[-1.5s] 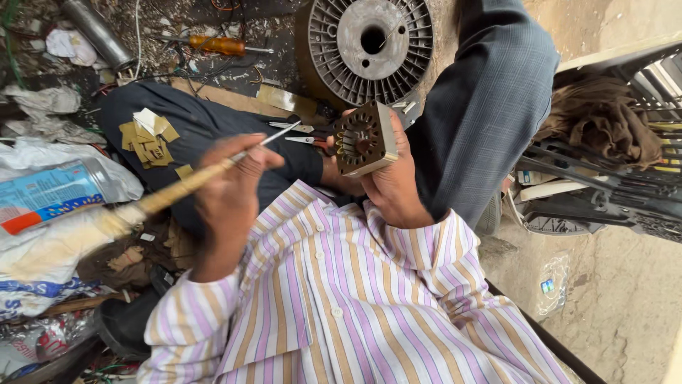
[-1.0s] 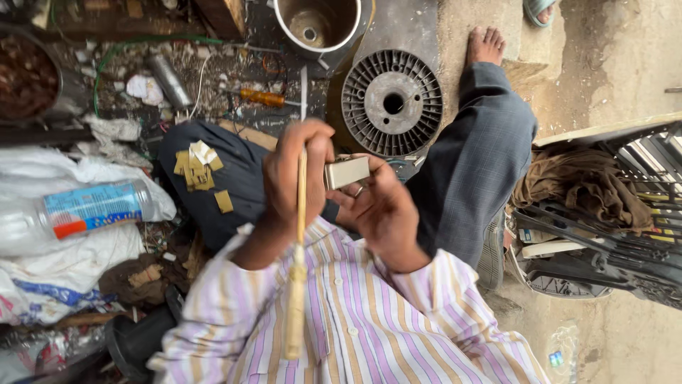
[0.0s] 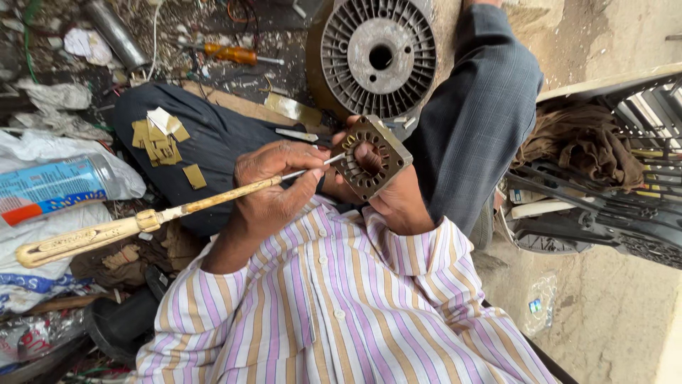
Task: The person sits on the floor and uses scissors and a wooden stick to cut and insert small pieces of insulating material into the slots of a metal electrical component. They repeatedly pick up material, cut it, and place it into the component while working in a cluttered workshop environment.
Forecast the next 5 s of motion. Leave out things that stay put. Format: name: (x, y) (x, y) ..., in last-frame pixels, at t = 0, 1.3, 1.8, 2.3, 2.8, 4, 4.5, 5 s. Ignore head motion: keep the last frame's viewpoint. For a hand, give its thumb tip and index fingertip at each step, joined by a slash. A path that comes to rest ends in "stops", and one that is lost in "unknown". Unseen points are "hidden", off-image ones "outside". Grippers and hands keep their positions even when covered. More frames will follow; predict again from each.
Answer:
square slotted metal stator core: (370, 158) (364, 157) (359, 156) (357, 156) (358, 156) (355, 164) (360, 162) (352, 158)
wooden stick tool with metal tip: (179, 210) (116, 171) (286, 80) (313, 90) (290, 100) hidden hidden hidden
left hand: (316, 168)/(317, 161) (278, 151)/(283, 146) (323, 142)/(323, 142) (333, 146)/(328, 144) (307, 144)/(307, 141) (327, 153)/(319, 149) (324, 166)/(313, 121) (362, 181)/(352, 118)
right hand: (362, 146)/(352, 121) (359, 149)/(355, 116) (357, 148)/(357, 113) (355, 150)/(356, 113) (355, 149)/(353, 114) (346, 155)/(343, 122) (362, 150)/(349, 126) (352, 171)/(346, 151)

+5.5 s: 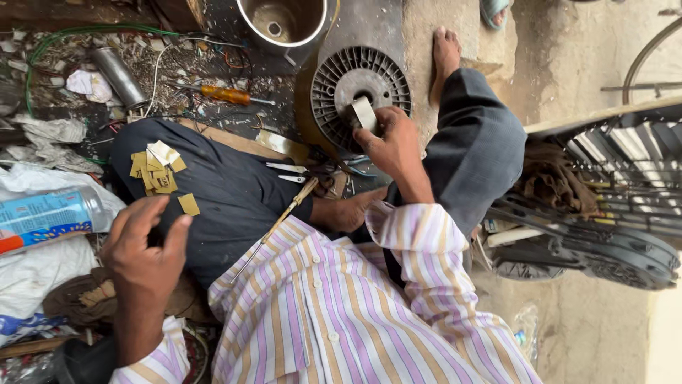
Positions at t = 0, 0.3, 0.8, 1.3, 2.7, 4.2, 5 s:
square slotted metal stator core: (361, 116) (355, 113) (374, 123) stops
left hand: (189, 216)/(166, 197) (206, 228)/(188, 210) (312, 208)/(303, 164) (439, 152)/(444, 135) (242, 251)/(232, 243) (195, 220)/(189, 217) (305, 243)/(304, 237)
right hand: (361, 132)/(373, 119) (353, 132)/(372, 102) outside outside outside (363, 183)/(347, 164) (307, 170)/(304, 163)

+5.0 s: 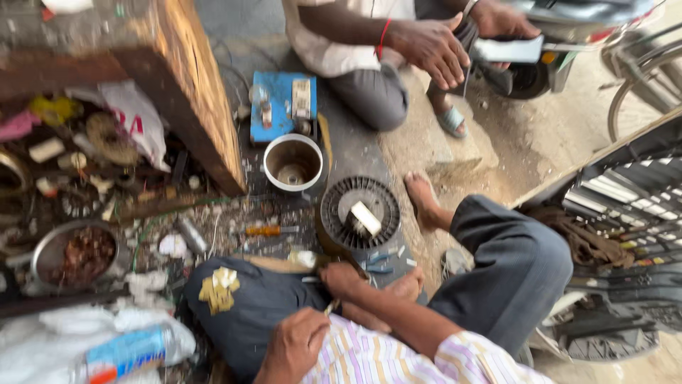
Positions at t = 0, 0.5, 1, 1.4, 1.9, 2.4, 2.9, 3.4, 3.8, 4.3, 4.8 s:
orange-handled scissors: hidden hidden (269, 320) (250, 295) (269, 293) (270, 295) (267, 306) (264, 308) (265, 307) (271, 304) (279, 300)
small tan insulation paper piece: hidden hidden (244, 302) (254, 292) (257, 285) (253, 276) (257, 291) (256, 292) (256, 291) (257, 287) (267, 283)
left hand: (321, 324)/(320, 318) (278, 332)/(276, 329) (276, 303)/(271, 293) (285, 298)/(278, 288) (285, 296)/(283, 289) (281, 298)/(281, 289) (287, 296)/(281, 291) stops
right hand: (326, 278)/(323, 273) (324, 277)/(320, 272) (320, 333)/(310, 321) (328, 321)/(306, 286) (321, 341)/(306, 301) (324, 345)/(307, 309) (327, 358)/(304, 318) stops

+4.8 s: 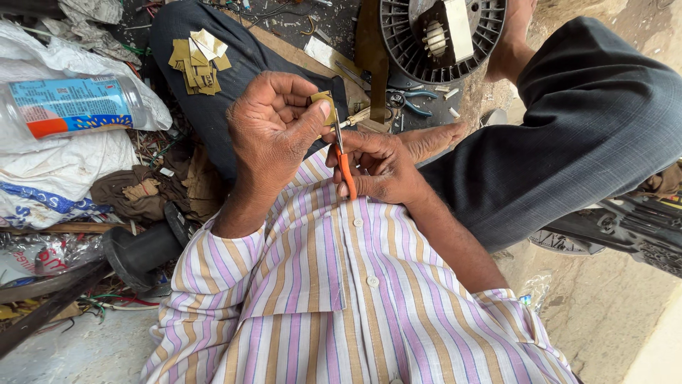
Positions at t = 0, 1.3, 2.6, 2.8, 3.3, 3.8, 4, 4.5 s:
orange-handled scissors: (342, 154) (346, 155) (346, 154) (347, 155) (354, 130) (369, 104) (376, 91) (357, 94)
small tan insulation paper piece: (324, 107) (330, 113) (332, 132) (333, 134) (327, 132) (348, 136) (350, 136) (362, 139)
left hand: (323, 102)/(311, 91) (327, 108)/(317, 98) (331, 123)/(323, 113) (332, 127)/(324, 116) (329, 132)/(325, 116) (340, 130)/(337, 120) (342, 132)/(340, 123) (360, 133)/(358, 126)
right hand: (338, 192)/(327, 137) (344, 193)/(330, 138) (342, 187)/(335, 131) (343, 185)/(334, 133) (357, 153)/(360, 119) (359, 155)/(356, 125) (361, 150)/(360, 130) (372, 139)/(371, 129)

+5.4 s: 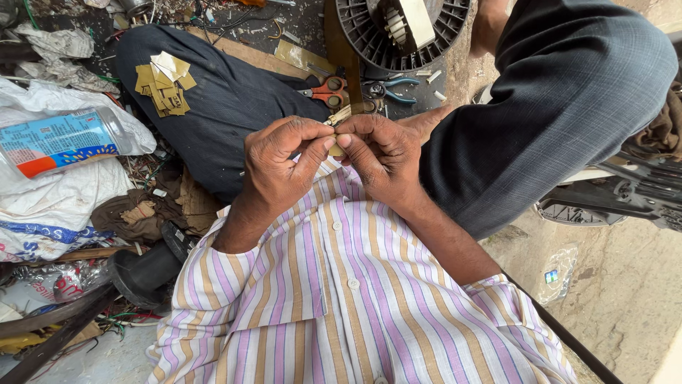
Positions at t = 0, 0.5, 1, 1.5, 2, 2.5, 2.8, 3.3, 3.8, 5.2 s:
small tan insulation paper piece: (336, 144) (337, 147) (335, 130) (325, 124) (329, 138) (328, 140) (329, 139) (332, 141) (332, 137) (328, 129)
left hand: (333, 137)/(327, 130) (333, 138)/(328, 134) (334, 137)/(328, 136) (312, 126)/(305, 109) (322, 132)/(320, 123) (323, 134)/(321, 126) (326, 133)/(320, 129) (330, 131)/(324, 131) (327, 130)/(323, 130) (318, 133)/(315, 129)

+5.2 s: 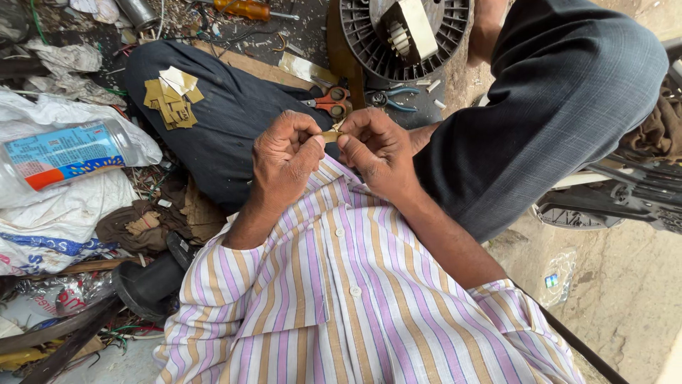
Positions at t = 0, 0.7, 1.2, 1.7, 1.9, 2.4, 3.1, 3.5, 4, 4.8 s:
square slotted metal stator core: (408, 31) (408, 31) (408, 31) (419, 43) (423, 45) (393, 143) (383, 147) (387, 146) (381, 143) (392, 144)
small tan insulation paper piece: (329, 135) (333, 141) (337, 141) (330, 132) (338, 135) (361, 142) hidden hidden (351, 142) (359, 137)
left hand: (319, 139)/(317, 136) (331, 147)/(324, 141) (335, 153)/(333, 135) (330, 137)/(328, 124) (337, 140)/(334, 128) (352, 146)/(354, 133) (345, 142)/(352, 134) (350, 164)/(356, 131) (346, 149)/(342, 134) (349, 146)/(348, 139)
right hand: (344, 140)/(346, 132) (342, 153)/(342, 141) (347, 147)/(340, 140) (414, 72)/(425, 26) (403, 98)/(427, 14) (383, 187)/(389, 104) (360, 199)/(378, 111) (365, 198)/(380, 108) (367, 197)/(379, 106) (371, 195)/(383, 108)

